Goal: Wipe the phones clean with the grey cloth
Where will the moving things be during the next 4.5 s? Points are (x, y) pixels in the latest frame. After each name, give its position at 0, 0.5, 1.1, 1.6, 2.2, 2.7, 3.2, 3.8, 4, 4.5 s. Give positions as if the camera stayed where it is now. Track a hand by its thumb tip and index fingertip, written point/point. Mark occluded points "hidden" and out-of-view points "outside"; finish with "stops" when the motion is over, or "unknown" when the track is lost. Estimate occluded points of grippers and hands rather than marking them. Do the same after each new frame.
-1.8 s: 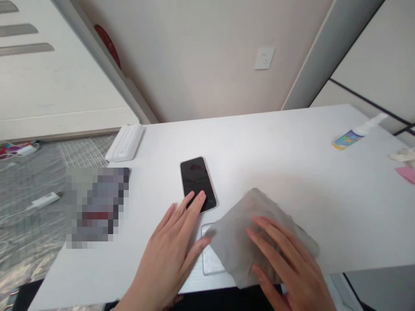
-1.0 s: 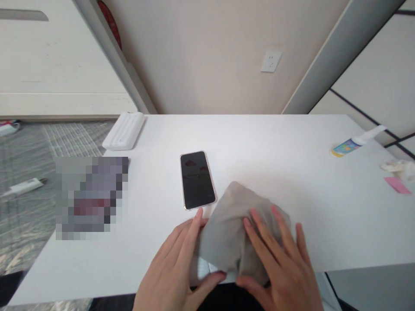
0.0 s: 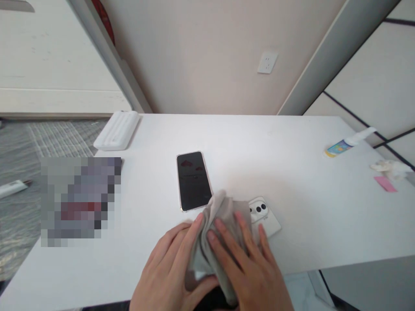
grey cloth: (219, 238) (226, 230) (233, 228) (252, 231) (226, 238) (248, 217) (227, 233) (251, 209) (223, 232) (239, 219)
white-backed smartphone: (258, 225) (266, 216) (215, 258) (220, 250) (264, 211) (224, 249) (263, 215) (231, 242) (257, 218) (222, 254)
left hand: (214, 263)/(201, 219) (217, 265)/(201, 217) (223, 268)/(203, 214) (223, 273)/(204, 215) (224, 272)/(206, 217) (221, 270)/(207, 215) (221, 267)/(208, 214) (225, 269)/(208, 213) (220, 264)/(209, 213) (225, 271)/(206, 213)
right hand: (205, 294)/(213, 232) (210, 287)/(224, 221) (209, 296)/(229, 218) (237, 287)/(249, 227) (226, 307)/(234, 235) (226, 277)/(250, 211) (224, 267)/(222, 232) (230, 260)/(250, 206) (224, 264)/(218, 236) (222, 268)/(242, 211)

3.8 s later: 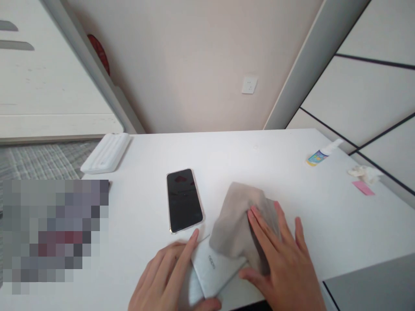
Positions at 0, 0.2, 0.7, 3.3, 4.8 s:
grey cloth: (241, 225) (214, 254) (229, 237) (242, 252) (195, 275)
white-backed smartphone: (222, 263) (247, 234) (213, 278) (205, 265) (241, 263)
left hand: (216, 296)/(196, 234) (211, 292)/(197, 234) (217, 299)/(195, 234) (250, 295)/(265, 268) outside/(203, 269)
right hand: (222, 285)/(240, 222) (217, 290)/(209, 258) (214, 296)/(232, 228) (271, 261)/(255, 214) (257, 282)/(251, 228)

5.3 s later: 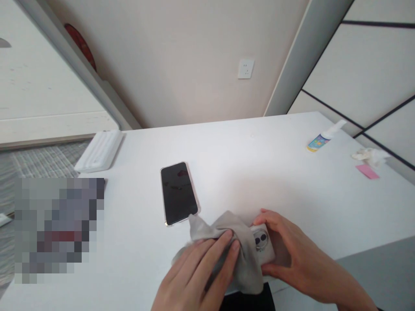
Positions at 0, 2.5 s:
white-backed smartphone: (259, 246) (291, 253)
right hand: (264, 266)/(250, 229) (273, 252)/(276, 256)

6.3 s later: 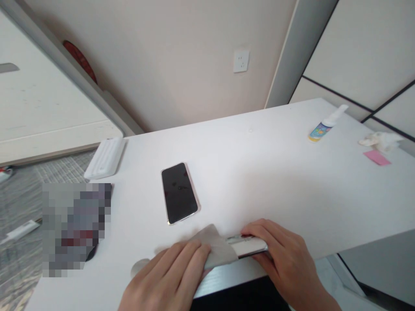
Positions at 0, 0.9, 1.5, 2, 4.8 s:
grey cloth: (204, 249) (236, 251) (236, 253) (224, 253) hidden
white-backed smartphone: (240, 248) (215, 256) (215, 256) hidden hidden
left hand: (204, 278)/(207, 252) (244, 246)/(238, 239) (244, 251)/(237, 248) (238, 254)/(229, 254) unknown
right hand: (247, 244)/(243, 237) (261, 243)/(258, 256) (254, 247)/(257, 258) (249, 251)/(257, 260) (250, 254)/(250, 254)

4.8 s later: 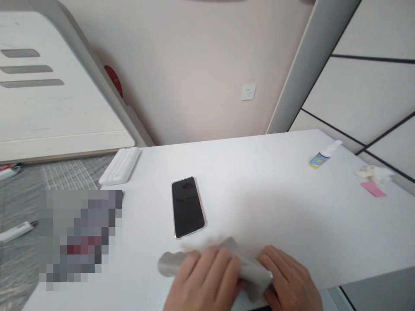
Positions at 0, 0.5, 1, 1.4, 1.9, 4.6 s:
grey cloth: hidden hidden (222, 265) (195, 259) (195, 258) hidden
white-backed smartphone: hidden hidden (269, 276) (233, 271) (233, 270) (256, 310)
right hand: (259, 275)/(257, 277) (262, 273)/(259, 278) (262, 268)/(257, 275) (253, 273)/(251, 271) (259, 265)/(252, 269) (252, 303)/(243, 288)

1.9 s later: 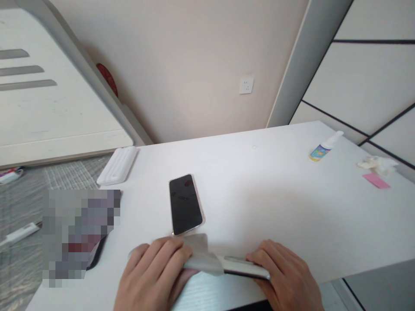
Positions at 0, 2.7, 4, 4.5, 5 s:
grey cloth: (191, 255) hidden hidden hidden (228, 269)
white-backed smartphone: (230, 266) (252, 305) (257, 281) (257, 273) (263, 276)
right hand: (256, 260)/(250, 265) (248, 299)/(240, 284) (265, 252)/(263, 255) (271, 242)/(267, 252) (270, 245)/(266, 255)

